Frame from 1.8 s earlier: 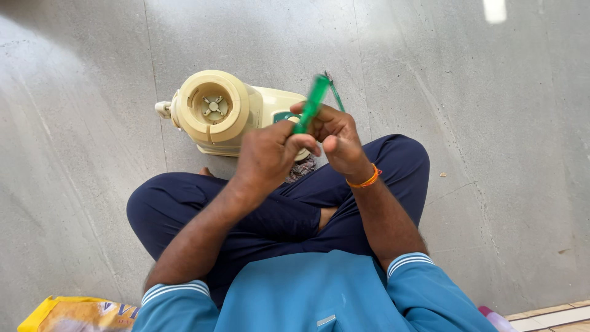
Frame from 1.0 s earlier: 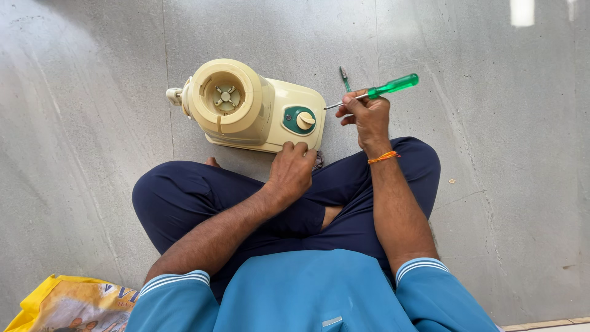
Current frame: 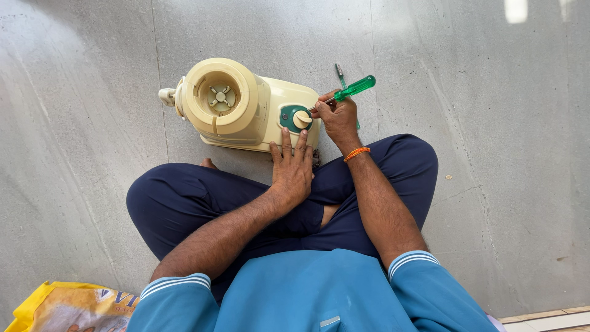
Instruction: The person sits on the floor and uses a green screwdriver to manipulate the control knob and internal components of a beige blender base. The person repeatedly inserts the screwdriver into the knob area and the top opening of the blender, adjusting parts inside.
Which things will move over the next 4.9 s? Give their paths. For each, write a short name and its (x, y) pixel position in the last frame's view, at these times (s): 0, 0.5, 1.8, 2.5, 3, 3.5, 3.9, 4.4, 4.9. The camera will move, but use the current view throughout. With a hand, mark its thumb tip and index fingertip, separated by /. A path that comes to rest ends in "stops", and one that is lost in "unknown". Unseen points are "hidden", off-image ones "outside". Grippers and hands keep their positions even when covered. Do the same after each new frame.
green-handled screwdriver: (339, 96) (337, 100) (338, 98) (348, 88) (339, 91) (338, 95) stops

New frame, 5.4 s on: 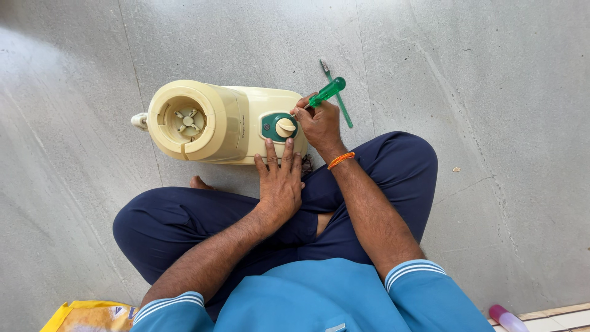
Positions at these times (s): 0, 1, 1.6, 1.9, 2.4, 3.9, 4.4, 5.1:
green-handled screwdriver: (315, 101) (370, 80) (379, 81) (354, 95) (302, 118) (297, 109) (296, 104) (301, 98)
left hand: (300, 184)/(296, 154) (317, 142)/(313, 135) (324, 151)/(326, 144) (300, 154)/(291, 154) (275, 158)/(271, 163) (294, 179)/(281, 166) stops
right hand: (297, 107)/(297, 106) (339, 82)/(338, 80) (347, 82)/(347, 81) (325, 111)/(325, 111) (282, 138)/(284, 137) (281, 111)/(275, 112) (281, 111)/(275, 112) (278, 106)/(280, 106)

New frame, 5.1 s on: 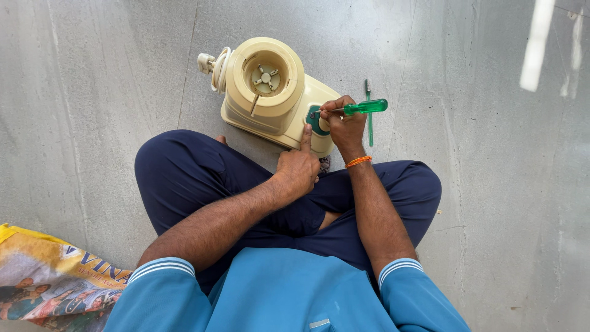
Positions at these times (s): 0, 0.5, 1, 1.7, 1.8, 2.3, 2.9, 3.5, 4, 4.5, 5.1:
green-handled screwdriver: (349, 110) (349, 104) (349, 107) (339, 118) (338, 123) (339, 121) (342, 116) (342, 118) (339, 123) (350, 107) (351, 106)
right hand: (324, 110)/(329, 110) (326, 108)/(327, 108) (327, 109)/(328, 108) (322, 114)/(319, 116) (322, 117)/(319, 119) (322, 116)/(320, 117) (323, 111)/(322, 113) (324, 115)/(321, 117) (323, 116)/(322, 119) (327, 107)/(326, 107) (324, 108)/(327, 107)

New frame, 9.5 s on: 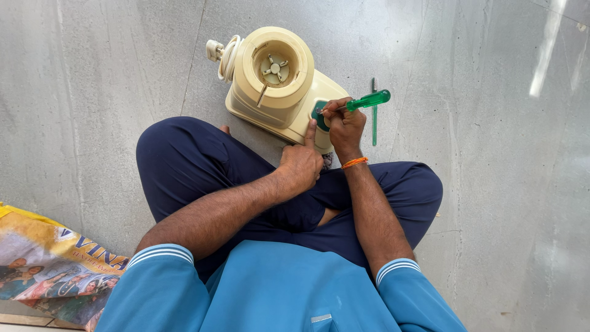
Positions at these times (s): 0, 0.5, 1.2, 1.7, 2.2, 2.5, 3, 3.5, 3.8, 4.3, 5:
green-handled screwdriver: (352, 105) (350, 105) (350, 106) (348, 110) (386, 105) (395, 101) stops
left hand: (315, 177)/(306, 158) (314, 177)/(305, 160) (315, 177)/(305, 159) (314, 179)/(307, 160) (325, 156)/(317, 140) (323, 144)/(328, 106) (312, 150)/(307, 132) (326, 159)/(309, 135) (323, 160)/(311, 126) (315, 182)/(308, 158) (311, 151)/(305, 134)
right hand: (329, 109)/(330, 109) (325, 105)/(328, 106) (327, 106)/(327, 107) (330, 107)/(328, 108) (354, 100)/(358, 101) (361, 100)/(366, 100) stops

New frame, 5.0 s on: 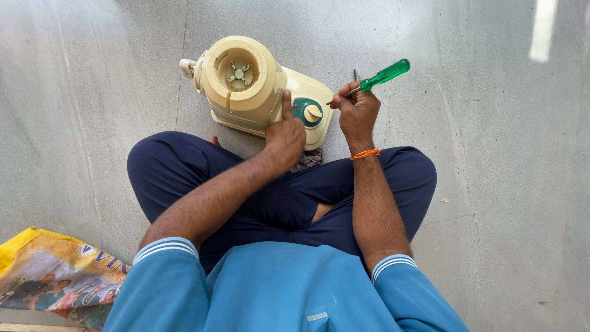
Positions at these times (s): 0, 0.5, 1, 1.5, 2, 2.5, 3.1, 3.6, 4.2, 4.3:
green-handled screwdriver: (367, 85) (374, 85) (377, 85) (360, 90) (344, 85) (334, 82) (328, 82) (329, 82) (330, 83) (347, 77)
left hand: (298, 148)/(291, 132) (311, 167)/(314, 133) (317, 171)/(318, 166) (309, 163)/(313, 129) stops
right hand: (337, 93)/(339, 93) (343, 92)/(344, 92) (346, 94)/(349, 92) (332, 103)/(335, 100) (320, 100)/(320, 98) (319, 98)/(314, 97) (315, 98)/(310, 98) (315, 97)/(311, 97) (319, 95)/(314, 97) (322, 92)/(323, 90)

